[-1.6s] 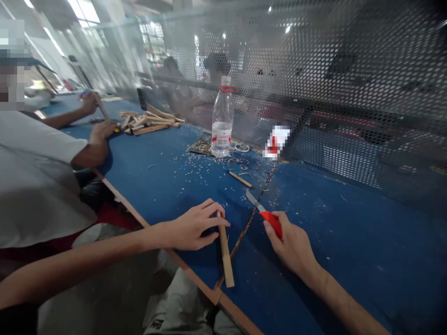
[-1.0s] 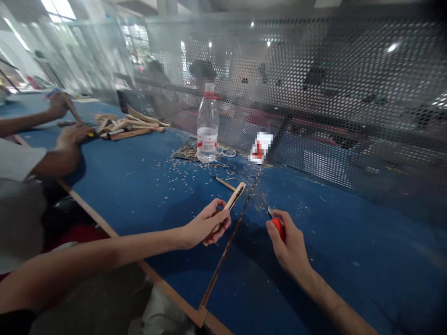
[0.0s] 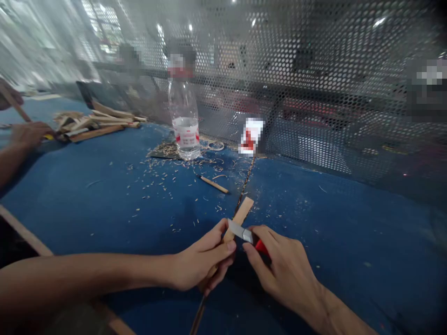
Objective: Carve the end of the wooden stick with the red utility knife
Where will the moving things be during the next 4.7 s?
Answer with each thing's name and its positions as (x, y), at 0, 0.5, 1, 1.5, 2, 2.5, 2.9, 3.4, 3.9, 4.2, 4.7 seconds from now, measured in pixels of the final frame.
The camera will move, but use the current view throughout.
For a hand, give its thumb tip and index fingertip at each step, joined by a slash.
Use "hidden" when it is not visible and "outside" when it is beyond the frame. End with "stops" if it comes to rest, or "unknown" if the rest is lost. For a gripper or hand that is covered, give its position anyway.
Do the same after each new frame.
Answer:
flat wooden stick: (226, 244) (225, 247) (225, 249) (223, 247) (221, 250) (218, 251) (218, 251) (217, 255) (216, 255) (214, 254) (214, 262)
red utility knife: (257, 243) (257, 245) (283, 219) (256, 246) (268, 227) (249, 248) (251, 244) (279, 222) (252, 247) (254, 243) (285, 215)
left hand: (244, 242)/(234, 246) (243, 241)/(233, 247) (243, 245)/(230, 253) (240, 243)/(232, 249) (242, 248)/(226, 253) (239, 244)/(227, 252) (239, 245)/(228, 250) (239, 248)/(221, 254) (238, 244)/(225, 253) (237, 243)/(222, 251) (237, 249)/(220, 258)
right hand: (247, 240)/(246, 240) (248, 241)/(253, 250) (274, 219)/(279, 232) (247, 244)/(256, 258) (262, 224)/(273, 240) (238, 246)/(249, 262) (241, 242)/(253, 253) (270, 218)/(281, 235) (242, 244)/(254, 255) (244, 243)/(256, 252) (274, 213)/(283, 229)

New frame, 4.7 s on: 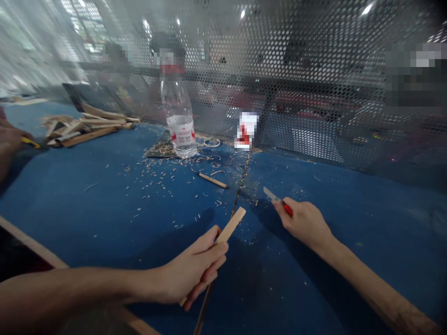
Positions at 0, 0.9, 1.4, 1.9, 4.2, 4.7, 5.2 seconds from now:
red utility knife: (283, 205) (271, 223) (254, 238) (256, 236) (258, 224) (256, 219) (277, 203)
left hand: (238, 237)/(223, 248) (240, 228)/(230, 237) unknown
right hand: (272, 203)/(281, 218) (260, 220)/(271, 235) (244, 235)/(252, 247) (246, 235)/(253, 245) (250, 221)/(256, 231) (248, 218)/(256, 228) (268, 200)/(278, 213)

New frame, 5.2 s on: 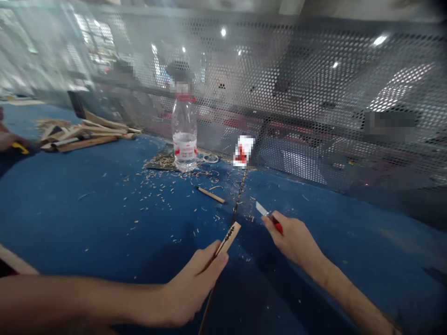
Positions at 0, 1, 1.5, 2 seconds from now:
red utility knife: (273, 221) (252, 248) (252, 246) (270, 227)
right hand: (265, 217)/(274, 230) (243, 244)/(249, 258) (243, 243)/(247, 255) (258, 224)/(260, 229)

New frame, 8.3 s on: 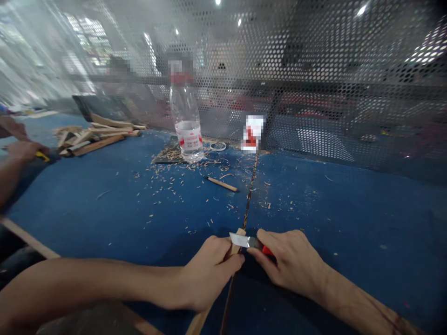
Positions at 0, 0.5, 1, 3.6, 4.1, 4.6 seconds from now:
flat wooden stick: hidden (217, 278) (213, 276) (204, 268) (224, 248) (279, 249)
red utility knife: (261, 247) (263, 241) (287, 214) hidden hidden (285, 228)
right hand: (251, 246)/(262, 252) (254, 239)/(263, 243) (272, 217)/(282, 229) unknown

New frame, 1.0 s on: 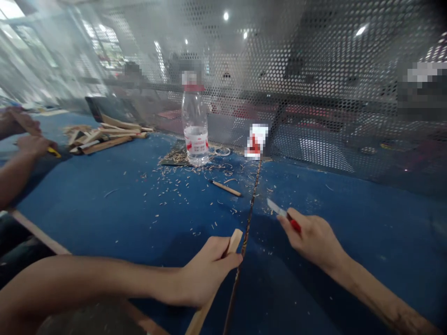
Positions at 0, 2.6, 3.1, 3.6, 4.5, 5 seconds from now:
flat wooden stick: (217, 277) (209, 268) (227, 250) (282, 254) (270, 265) (263, 265)
red utility knife: (289, 220) hidden hidden (288, 234) (270, 250) (269, 253)
left hand: (243, 254)/(233, 263) (236, 231)/(244, 221) (236, 211)/(237, 203) unknown

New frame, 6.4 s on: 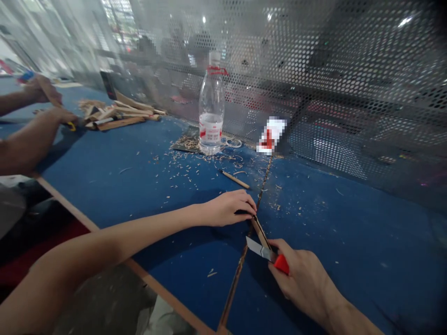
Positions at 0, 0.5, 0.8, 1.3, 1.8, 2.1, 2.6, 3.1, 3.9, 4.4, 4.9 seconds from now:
flat wooden stick: (269, 253) (270, 252) (268, 238) (247, 244) (235, 247) (232, 244) (229, 255) (230, 258) (229, 256) stops
red utility knife: (275, 259) (276, 259) (279, 254) (275, 255) (276, 236) (274, 237) (306, 215) (271, 241) (271, 243) (273, 236) (285, 235)
left hand: (252, 216)/(256, 221) (253, 213)/(251, 217) (240, 187)/(244, 186) (263, 226)/(258, 219) (269, 236)/(253, 233) (273, 238)/(256, 238) (265, 245)/(246, 248) (262, 242)/(251, 245) (261, 238)/(251, 244) (259, 237)/(248, 242) (261, 242)/(246, 242)
right hand: (272, 257)/(262, 248) (272, 257)/(264, 249) (273, 253)/(263, 236) (259, 252)/(260, 245) (264, 233)/(271, 241) (266, 234)/(276, 250) (295, 211)/(303, 226) (263, 239)/(271, 254) (261, 238)/(268, 251) (262, 234)/(267, 241) (278, 230)/(287, 245)

